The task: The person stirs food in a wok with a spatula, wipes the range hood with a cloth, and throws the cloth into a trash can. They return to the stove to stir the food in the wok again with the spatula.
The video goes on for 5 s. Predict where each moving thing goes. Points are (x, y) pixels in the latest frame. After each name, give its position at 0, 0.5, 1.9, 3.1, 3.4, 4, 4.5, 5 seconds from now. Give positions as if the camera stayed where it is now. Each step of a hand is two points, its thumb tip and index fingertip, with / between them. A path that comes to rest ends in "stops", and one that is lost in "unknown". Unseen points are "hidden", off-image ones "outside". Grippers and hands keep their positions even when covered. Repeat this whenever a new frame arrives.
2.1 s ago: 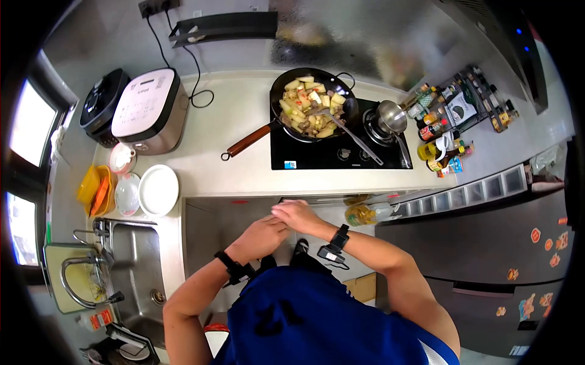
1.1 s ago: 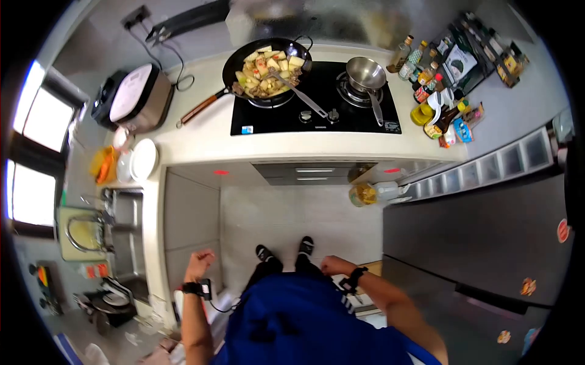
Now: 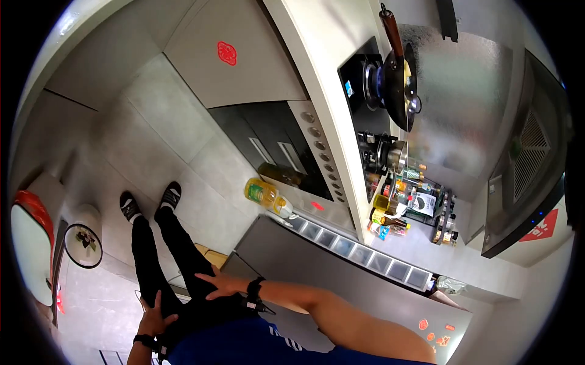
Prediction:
crumpled white cloth: hidden hidden hidden hidden hidden hidden (534, 260) (515, 244)
left hand: (177, 320)/(154, 291) (126, 276)/(117, 260) unknown
right hand: (208, 299)/(197, 274) (217, 286)/(207, 275) unknown

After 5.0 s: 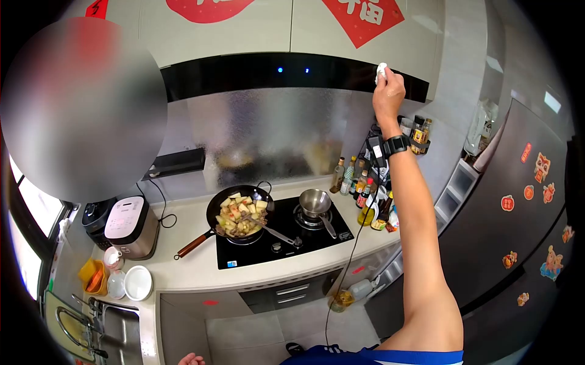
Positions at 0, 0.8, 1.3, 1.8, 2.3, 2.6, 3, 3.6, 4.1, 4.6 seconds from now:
crumpled white cloth: (381, 72) (156, 90) (333, 72) (425, 90) (203, 61) (126, 85) (177, 93) (394, 140) (209, 311) outside
left hand: (194, 361)/(194, 355) outside/(174, 360) unknown
right hand: (381, 75)/(385, 67) (163, 103)/(165, 97) unknown

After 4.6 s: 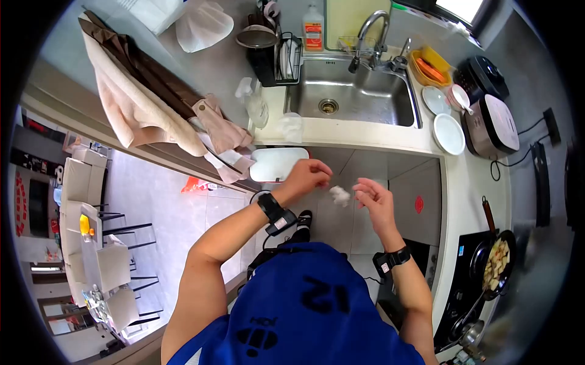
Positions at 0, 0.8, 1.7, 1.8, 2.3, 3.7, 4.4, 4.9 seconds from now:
left hand: (327, 177)/(330, 176) (256, 216)/(257, 215) (297, 296)/(278, 287) (293, 294)/(274, 286) (287, 290)/(268, 283) (236, 273)/(233, 270) (261, 237)/(253, 240) (319, 241)/(322, 242)
right hand: (357, 191)/(357, 177) (332, 231)/(330, 230) (307, 214)/(302, 211) (300, 209)/(297, 206) (299, 202)/(297, 199) (324, 247)/(320, 243) (337, 297)/(338, 291) (335, 320)/(337, 314)

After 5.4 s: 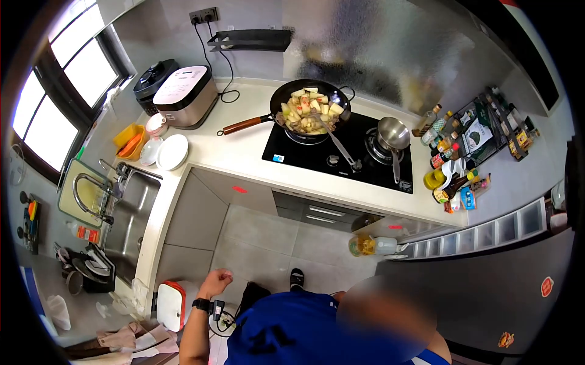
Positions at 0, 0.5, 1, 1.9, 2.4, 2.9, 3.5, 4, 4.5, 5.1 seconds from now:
metal spatula: (335, 141) (335, 141) (335, 141) (343, 98) (345, 106) (338, 104) (331, 120) (324, 97) (348, 100) (334, 98)
left hand: (231, 280)/(231, 277) (210, 194)/(204, 171) (219, 145)/(215, 123) (233, 139)/(231, 134) (232, 135)/(229, 129) (239, 139)/(234, 137) (239, 141)/(234, 138) (238, 137)/(232, 135) (241, 137)/(232, 133) (238, 132)/(231, 131)
right hand: (331, 306)/(330, 303) (327, 263)/(325, 260) (350, 178)/(357, 158) (364, 102)/(362, 100) (360, 81)/(358, 82) (343, 83)/(345, 85) (337, 121)/(342, 121) (342, 102)/(344, 104) (352, 84)/(353, 85) (352, 101)/(354, 102)

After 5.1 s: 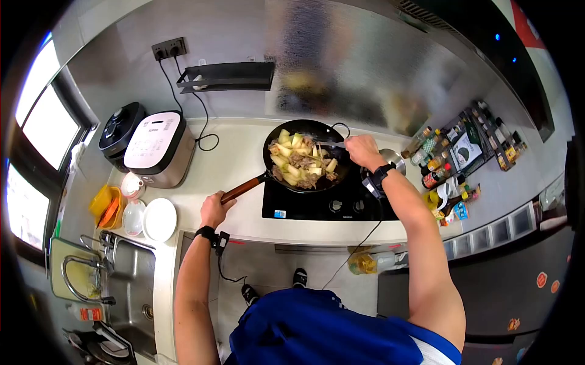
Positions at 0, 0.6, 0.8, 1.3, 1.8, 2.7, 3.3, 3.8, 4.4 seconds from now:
metal spatula: (331, 144) (353, 149) (344, 157) (333, 155) (336, 143) (310, 176) (326, 161) (344, 168) (330, 159)
black wok with wooden handle: (305, 156) (300, 156) (301, 156) (303, 154) (299, 157) (289, 158) (295, 157) stops
right hand: (353, 148)/(354, 147) (367, 134)/(363, 130) (357, 152)/(358, 146) (345, 161)/(351, 160) (368, 150)/(368, 150) (321, 175)/(329, 174) (348, 166)/(347, 172) (359, 149)/(363, 140) (342, 166)/(349, 160)

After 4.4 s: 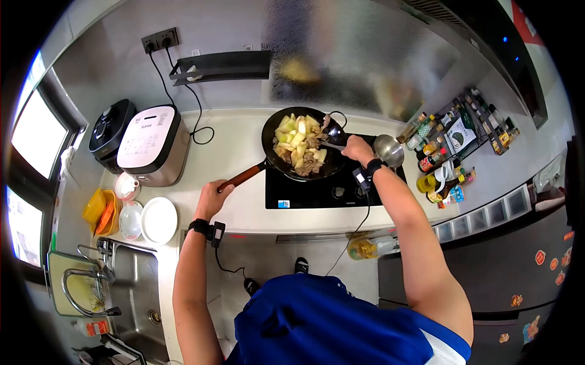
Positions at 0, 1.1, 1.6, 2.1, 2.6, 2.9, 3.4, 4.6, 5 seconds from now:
metal spatula: (332, 146) (320, 134) (332, 128) (339, 116) (322, 115) (303, 105) (334, 114) (329, 155) (340, 139)
right hand: (345, 153)/(351, 147) (345, 132)/(348, 133) (353, 123)/(353, 124) (358, 107)/(356, 107) (350, 103)/(352, 105) (328, 99)/(330, 100) (366, 105)/(366, 106) (349, 157)/(343, 155) (370, 129)/(364, 131)

